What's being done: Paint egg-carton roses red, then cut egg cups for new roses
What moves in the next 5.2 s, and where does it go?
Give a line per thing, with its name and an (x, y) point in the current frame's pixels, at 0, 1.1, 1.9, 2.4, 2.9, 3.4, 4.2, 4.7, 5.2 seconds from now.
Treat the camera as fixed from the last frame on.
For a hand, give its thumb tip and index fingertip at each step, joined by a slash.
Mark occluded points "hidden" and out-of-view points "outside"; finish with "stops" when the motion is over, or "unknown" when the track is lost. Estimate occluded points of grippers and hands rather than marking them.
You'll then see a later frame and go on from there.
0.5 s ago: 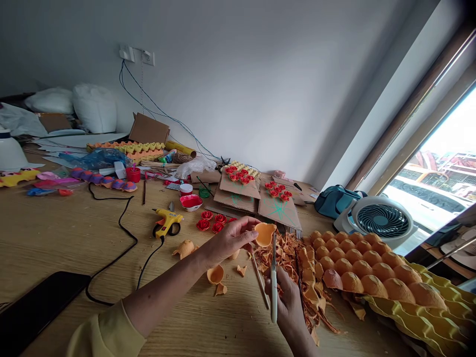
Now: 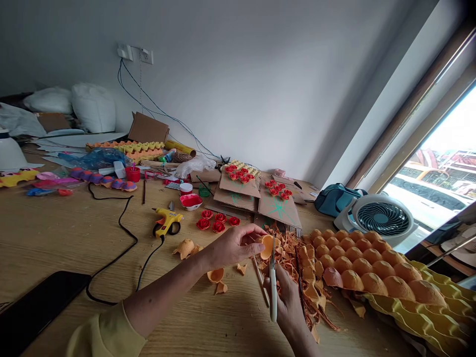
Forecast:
left hand: (267, 248)/(268, 240) (269, 242)/(267, 240) (270, 271)/(269, 248) (271, 255)/(269, 242) (271, 264)/(269, 248) (270, 255)/(268, 245) (265, 242)/(265, 241) (267, 254)/(264, 243) (268, 242)/(262, 240)
right hand: (265, 277)/(266, 284) (266, 278)/(269, 292) (267, 279)/(266, 282) (267, 277)/(270, 291) (268, 277)/(267, 281) (267, 276)/(266, 286) (269, 275)/(262, 287) (264, 277)/(264, 284) (266, 278)/(269, 295)

